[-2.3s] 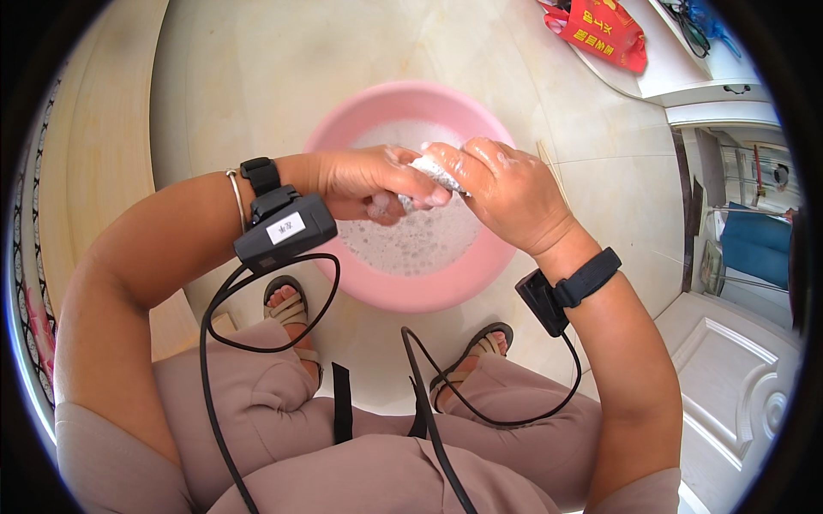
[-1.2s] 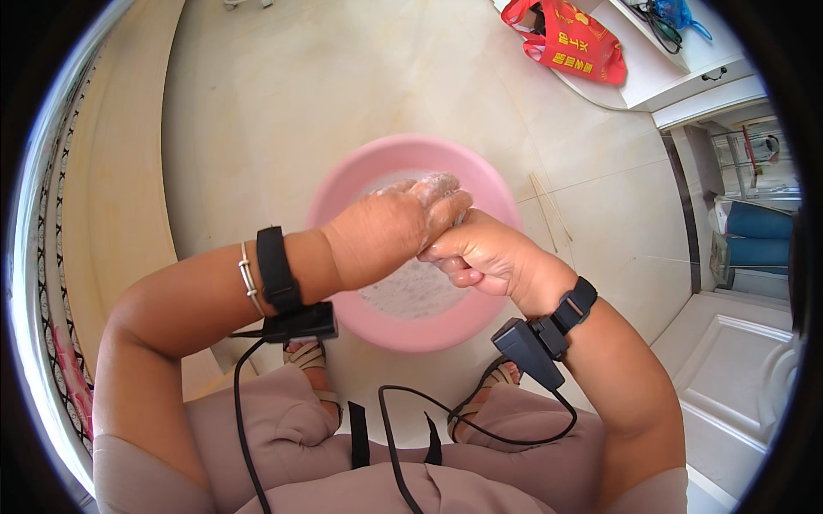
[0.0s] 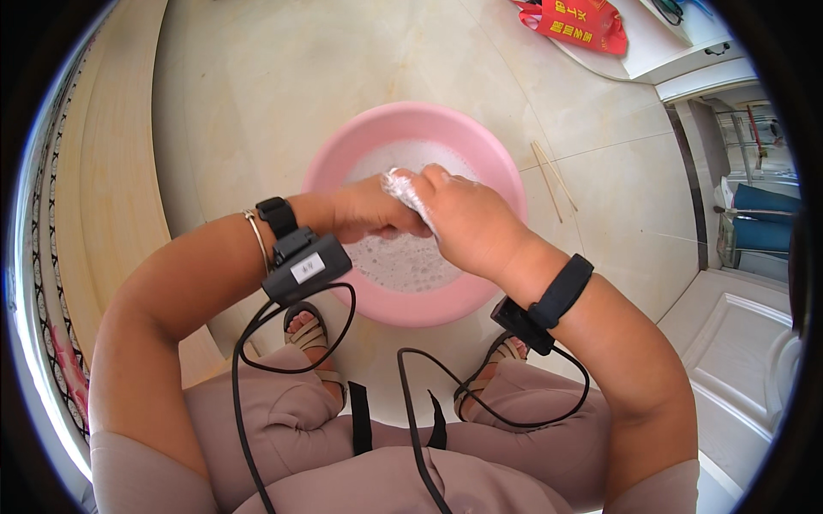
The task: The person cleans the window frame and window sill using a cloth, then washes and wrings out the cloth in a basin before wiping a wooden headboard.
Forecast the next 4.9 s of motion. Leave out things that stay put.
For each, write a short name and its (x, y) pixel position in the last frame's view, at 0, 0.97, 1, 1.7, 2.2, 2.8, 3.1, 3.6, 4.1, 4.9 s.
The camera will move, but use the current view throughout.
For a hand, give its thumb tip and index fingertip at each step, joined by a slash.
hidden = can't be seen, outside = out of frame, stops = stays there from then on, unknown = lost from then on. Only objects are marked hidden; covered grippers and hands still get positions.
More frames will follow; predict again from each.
light grey cleaning cloth: (406, 193) (451, 203) (453, 204) (441, 214) (432, 221) (427, 214) (465, 185) (439, 178) (451, 147) (465, 58)
left hand: (427, 235)/(438, 214) (425, 227)/(444, 190) (424, 225)/(443, 192) (415, 220)/(463, 191) (395, 222)/(411, 206) (410, 258)/(417, 245) (418, 167)/(433, 206) (426, 187)/(435, 163) (445, 117)/(456, 162) (495, 134)/(513, 106)
right hand: (432, 217)/(423, 198) (434, 199)/(435, 202) (433, 207)/(433, 205) (410, 241)/(426, 232) (404, 246)/(405, 241) (453, 226)/(448, 212) (463, 209)/(470, 184) (448, 187)/(444, 159) (481, 102)/(466, 116) (446, 32)/outside

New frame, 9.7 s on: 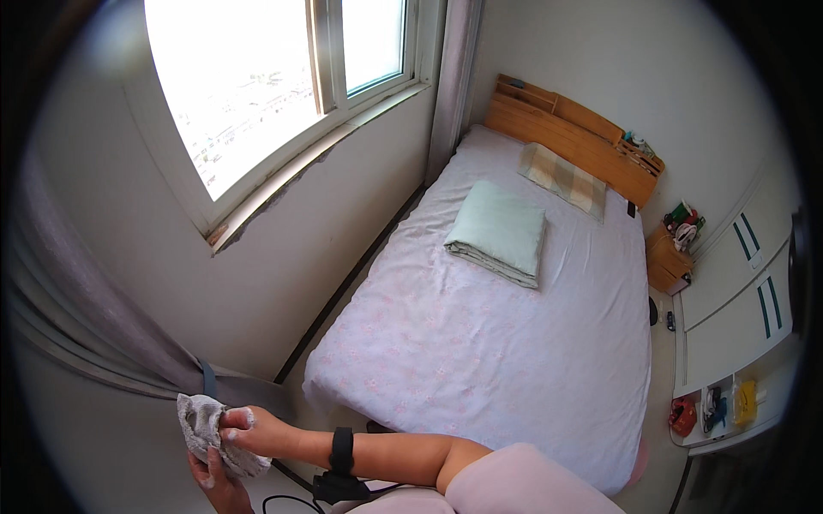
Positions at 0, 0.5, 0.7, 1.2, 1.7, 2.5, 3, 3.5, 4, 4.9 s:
light grey cleaning cloth: (210, 430) (210, 263) (242, 222) (309, 198) (298, 147) (265, 167) (257, 171) (267, 153) (271, 150) (365, 187)
left hand: (206, 452)/(198, 434) (191, 301)/(193, 280) (213, 251)/(234, 233) (278, 198)/(293, 186) (277, 165)/(283, 162) (273, 189)/(277, 187) (268, 181)/(278, 182) (235, 161)/(260, 155) (265, 142)/(291, 141) (348, 146)/(378, 164)
right hand: (222, 435)/(212, 434) (201, 289)/(201, 273) (234, 241)/(237, 233) (319, 203)/(321, 191) (304, 143)/(299, 145) (273, 152)/(263, 158) (265, 158)/(265, 166) (277, 151)/(255, 159) (289, 155)/(293, 140) (402, 212)/(392, 208)

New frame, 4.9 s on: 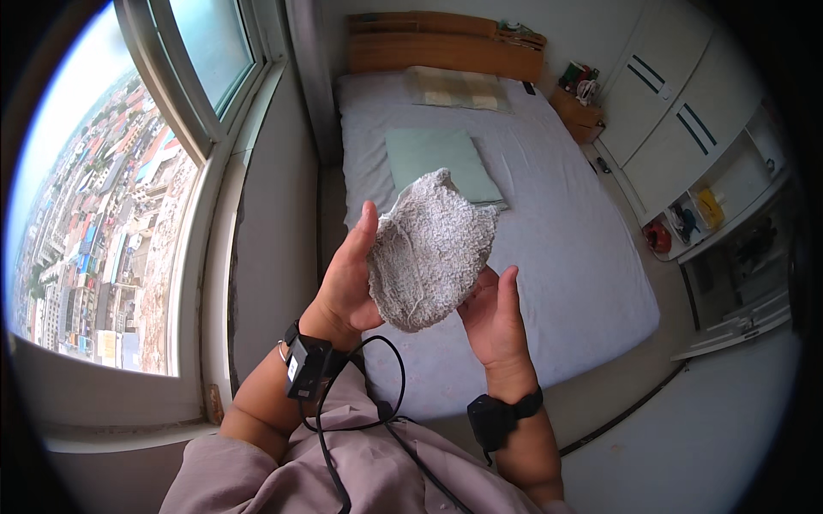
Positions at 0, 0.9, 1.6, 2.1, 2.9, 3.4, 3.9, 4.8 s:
light grey cleaning cloth: (430, 252) (403, 163) (334, 152) (286, 125) (293, 86) (330, 58) (357, 51) (329, 23)
left hand: (364, 203)/(431, 210) (378, 160)/(392, 162) (312, 160)/(316, 149) (262, 139)/(260, 137) (273, 89)/(271, 90) (307, 52)/(308, 53) (342, 43)/(343, 45) (318, 23)/(314, 23)
right hand: (515, 266)/(458, 252) (432, 155)/(440, 153) (347, 150)/(357, 144) (310, 97)/(313, 106) (314, 63)/(312, 68) (352, 51)/(354, 52) (374, 48)/(380, 45) (348, 18)/(349, 19)

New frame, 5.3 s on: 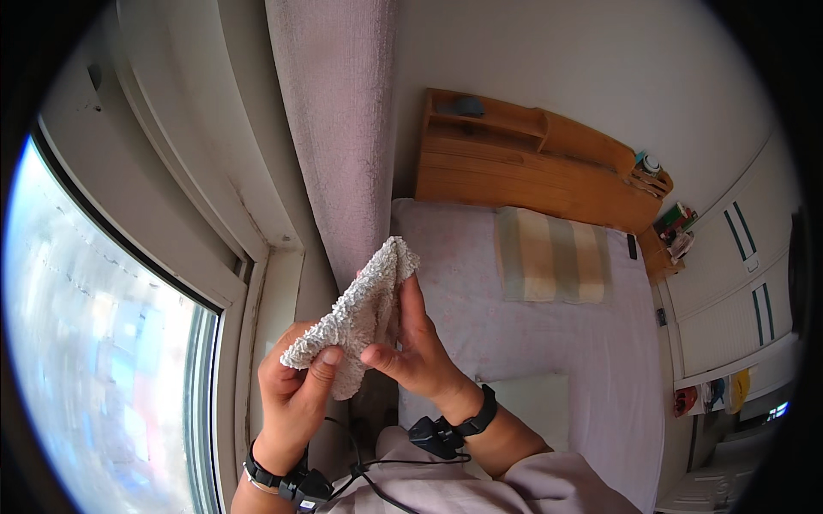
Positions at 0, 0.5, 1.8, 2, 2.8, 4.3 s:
light grey cleaning cloth: (360, 315) (478, 271) (494, 186) (491, 183) (489, 160) (506, 127)
left hand: (340, 351)/(340, 336) (484, 262)/(480, 259) (491, 168)/(483, 172) (485, 170)/(482, 171) (488, 152)/(490, 152) (452, 123)/(454, 126)
right hand: (364, 354)/(389, 257) (487, 275)/(468, 255) (503, 183)/(502, 188) (497, 181)/(498, 182) (488, 169)/(499, 148) (511, 132)/(511, 128)

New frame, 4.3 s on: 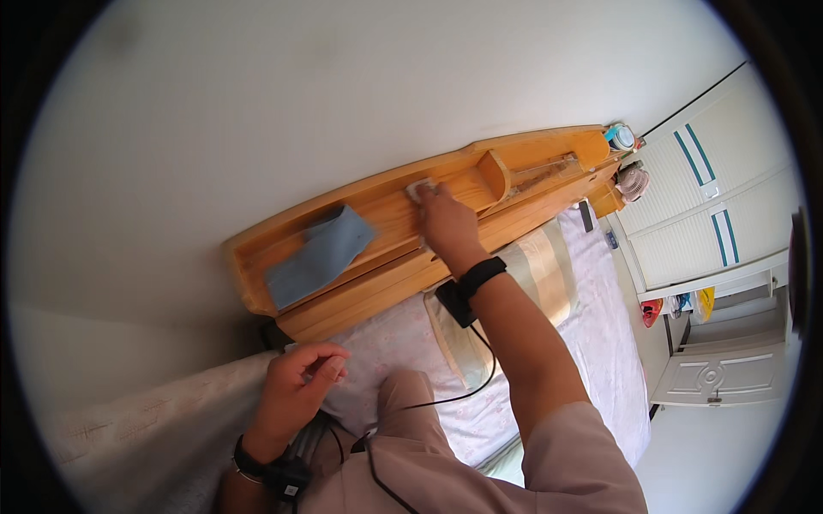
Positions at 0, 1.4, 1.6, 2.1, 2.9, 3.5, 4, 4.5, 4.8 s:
light grey cleaning cloth: (420, 195) (490, 173) (495, 174) (537, 159) (514, 161) (472, 172) (454, 172) (420, 191) (410, 211)
left hand: (338, 362)/(343, 356) (451, 210)/(456, 179) (423, 213)/(423, 180) (418, 218)/(419, 182) (420, 219)/(421, 183) (418, 218)/(419, 184) (418, 220)/(420, 185) (394, 224)/(409, 196) (362, 252)/(372, 222)
right hand: (435, 208)/(430, 191) (501, 171)/(503, 150) (515, 165)/(512, 147) (552, 151)/(549, 136) (523, 155)/(513, 145) (483, 173)/(474, 161) (458, 175)/(451, 163) (421, 185)/(417, 175) (411, 187)/(402, 176)

